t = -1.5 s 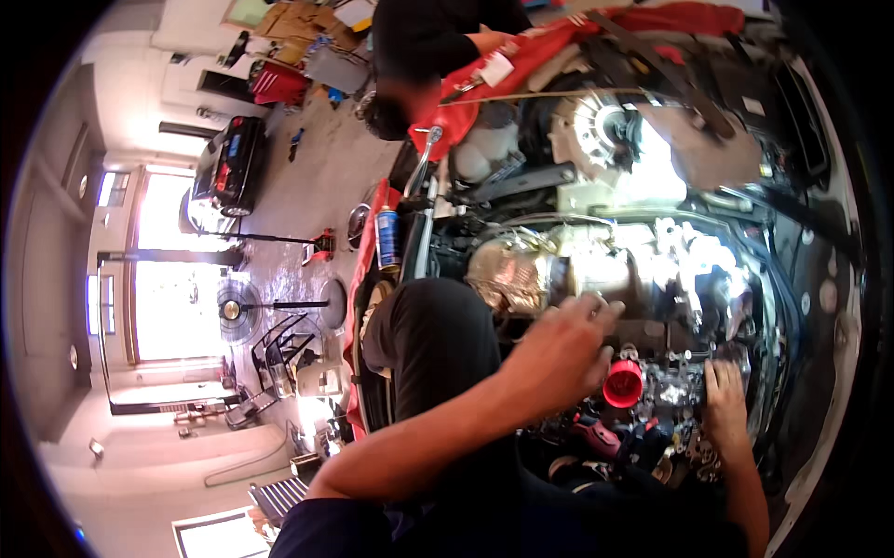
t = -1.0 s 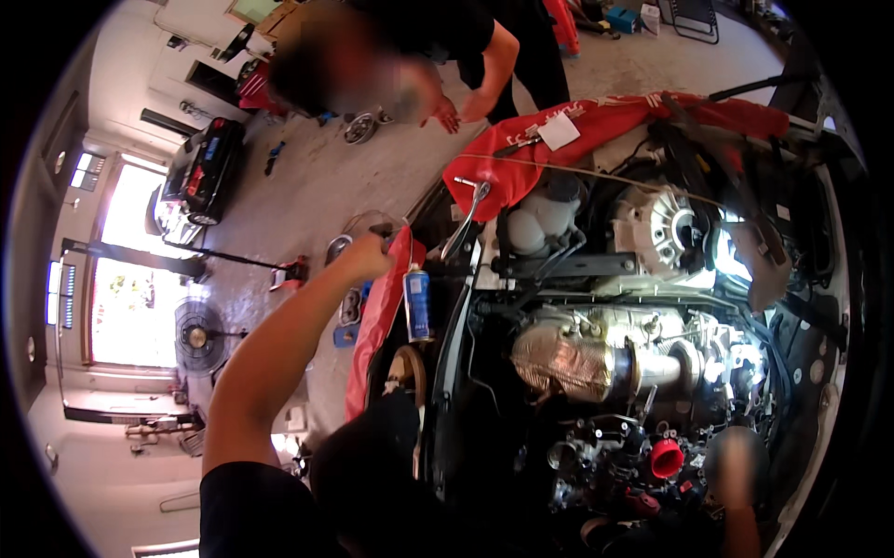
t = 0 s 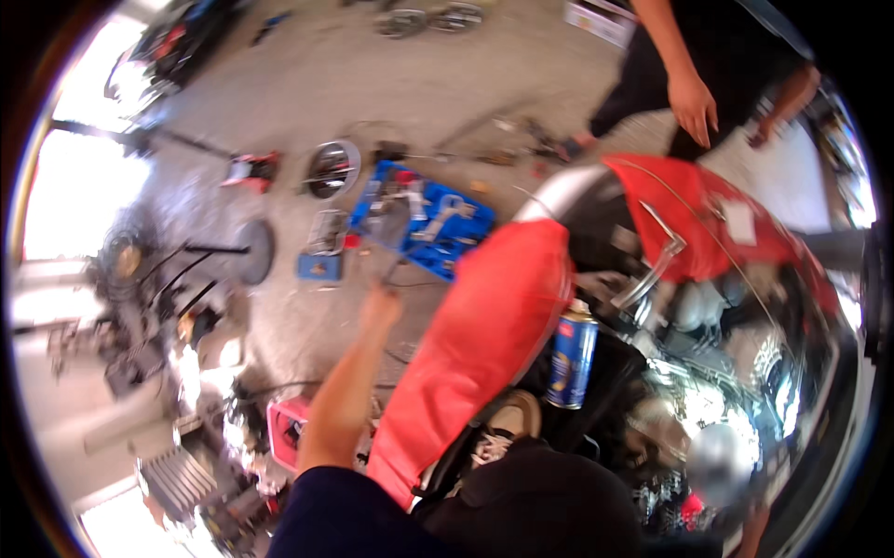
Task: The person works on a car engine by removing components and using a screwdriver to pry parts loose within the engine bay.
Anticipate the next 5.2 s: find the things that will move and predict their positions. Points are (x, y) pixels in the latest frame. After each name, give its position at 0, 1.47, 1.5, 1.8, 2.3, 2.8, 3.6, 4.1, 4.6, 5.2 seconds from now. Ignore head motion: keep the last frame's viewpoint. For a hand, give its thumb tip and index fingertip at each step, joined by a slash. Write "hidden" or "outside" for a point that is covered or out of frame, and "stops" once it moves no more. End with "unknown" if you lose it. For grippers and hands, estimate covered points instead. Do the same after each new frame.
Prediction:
left hand: (390, 295)/(370, 276) (465, 382)/(475, 343) (460, 382)/(472, 340) (458, 374)/(457, 329) (463, 329)/(452, 280) (701, 435)/(711, 430) (674, 502)/(687, 478) stops
right hand: (751, 501)/(754, 491) (727, 511)/(737, 495) (727, 511)/(737, 495) (724, 547)/(732, 539) (693, 549)/(696, 546) (692, 531)/(701, 515) (678, 493)/(685, 479) (686, 491)/(688, 480) (690, 498)/(686, 488) (682, 495)/(682, 487)

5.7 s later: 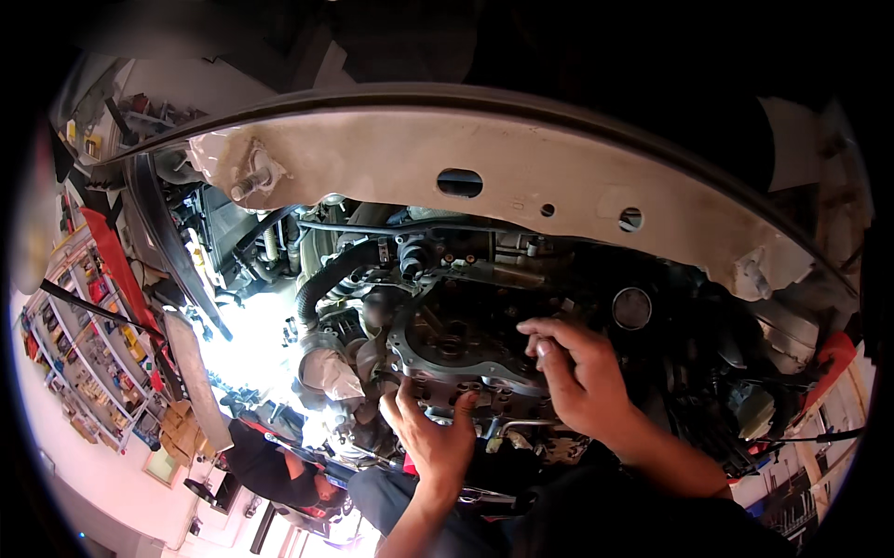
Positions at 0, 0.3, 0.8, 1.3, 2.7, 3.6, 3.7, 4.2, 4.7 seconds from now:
right hand: (542, 346)/(525, 330) (583, 325)/(564, 315) (588, 298)/(574, 295) (608, 326)/(592, 312) (705, 242)/(717, 204) (720, 236)/(725, 210) (718, 235)/(722, 208) (708, 231)/(710, 207) (572, 383)/(555, 368)

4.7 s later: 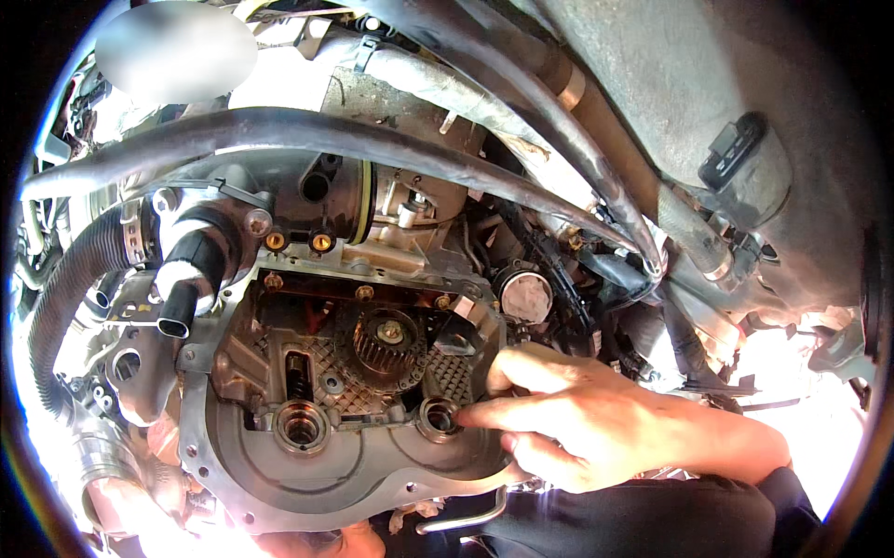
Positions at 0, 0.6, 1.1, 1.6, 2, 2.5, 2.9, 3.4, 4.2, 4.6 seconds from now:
red-handled pry screwdriver: hidden hidden hidden hidden (123, 481) (101, 456) (107, 473) (114, 497) hidden outside
left hand: (354, 498)/(241, 483) (364, 488)/(259, 489) (400, 440)/(284, 434) outside (135, 480)/(141, 477) (102, 439)/(121, 453) (115, 448)/(122, 466) (101, 487)/(93, 479) outside (295, 515)/(299, 520)
right hand: (515, 440)/(479, 418) (420, 496)/(366, 415) (376, 477)/(347, 377) (380, 344)/(371, 254) (400, 279)/(393, 195) (468, 268)/(466, 183) (452, 255)/(449, 172) (463, 276)/(464, 197) unknown

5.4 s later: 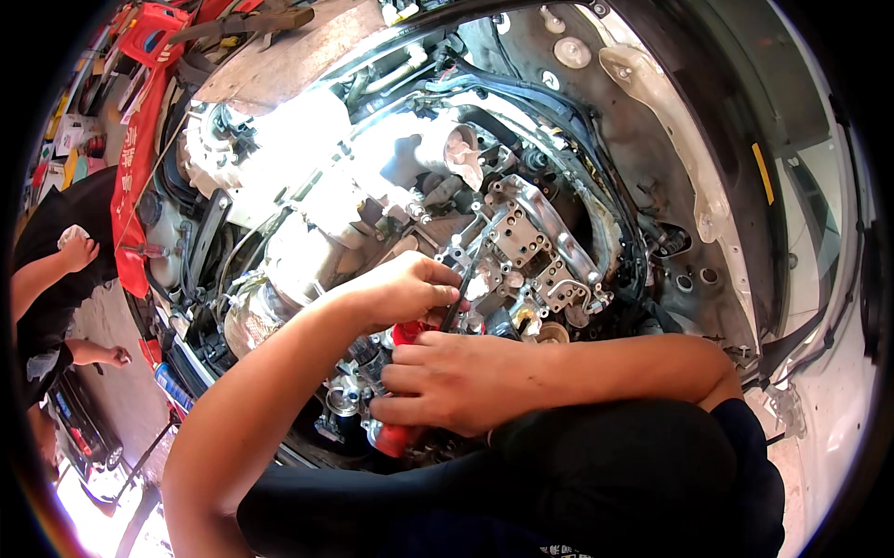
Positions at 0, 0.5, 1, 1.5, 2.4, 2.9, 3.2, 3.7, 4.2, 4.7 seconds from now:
red-handled pry screwdriver: (444, 324) (437, 331) (457, 339) (452, 325) (460, 314) (474, 312) (470, 338) (650, 239) (641, 310) (619, 324)
left hand: (454, 297)/(456, 285) (443, 299)/(445, 282) (408, 327)/(413, 310) (411, 337)/(420, 311) (407, 325)/(423, 301) (451, 265)/(452, 246) (467, 252)/(469, 228) (525, 261)/(487, 204) (519, 258)/(487, 213) (518, 268)/(490, 213)
right hand: (420, 425)/(383, 414) (405, 425)/(383, 415) (433, 430)/(399, 421) (426, 421)/(390, 410) (404, 424)/(397, 397) (404, 425)/(428, 398) (455, 484)/(473, 445) (754, 242)/(733, 240) (714, 328)/(705, 324) (673, 362)/(673, 370)

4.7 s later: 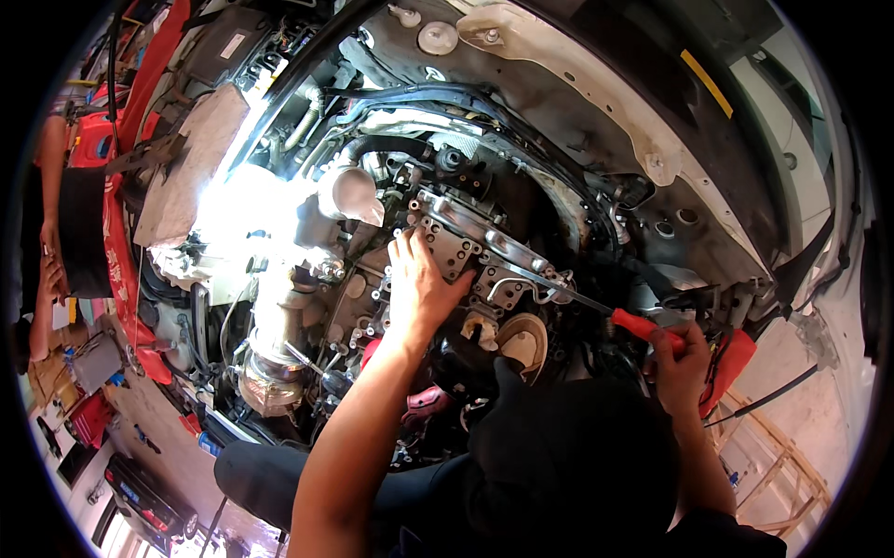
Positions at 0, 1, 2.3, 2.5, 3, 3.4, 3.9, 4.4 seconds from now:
red-handled pry screwdriver: (587, 301) (574, 290) (600, 274) (563, 237) (369, 139) (370, 132) (320, 165) (329, 151)
right hand: (655, 331)/(659, 337) (631, 317)/(615, 313) (672, 296)/(660, 283) (661, 205)/(639, 209) (296, 13)/(339, 41) (302, 15)/(333, 42) (224, 115)/(260, 113) (237, 114)/(259, 116)

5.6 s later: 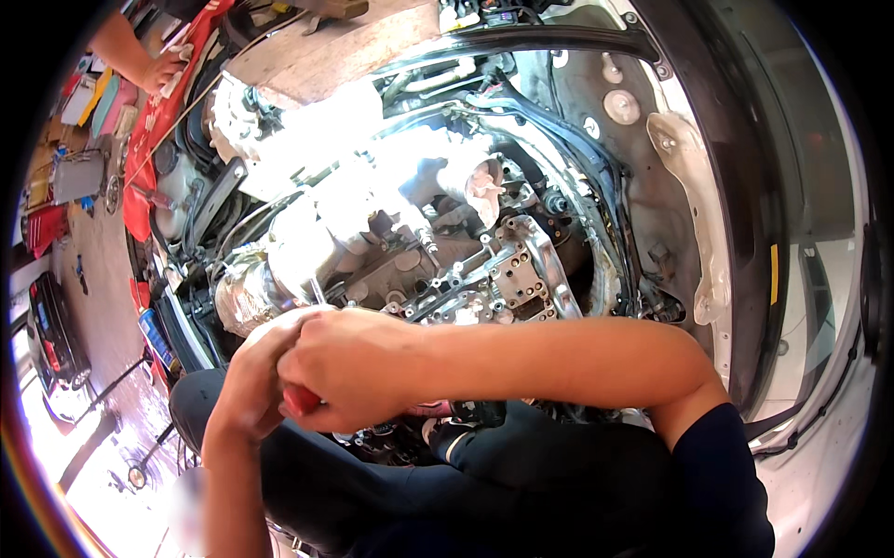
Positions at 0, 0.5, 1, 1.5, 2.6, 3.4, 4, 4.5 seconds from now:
red-handled pry screwdriver: (419, 315) (411, 317) (419, 342) (427, 349) (421, 331) (376, 290) (385, 283) (375, 302)
left hand: (296, 310)/(334, 310) (281, 329)/(311, 324) (371, 397)/(374, 406) (406, 392)/(391, 413) (382, 388)/(363, 399) (325, 319)/(333, 302) (331, 314)/(332, 298) (327, 333)/(331, 316)
right hand: (304, 409)/(322, 397) (317, 404)/(315, 385) (525, 267)/(512, 248) (515, 275)/(505, 250) (514, 273)/(503, 250) stops

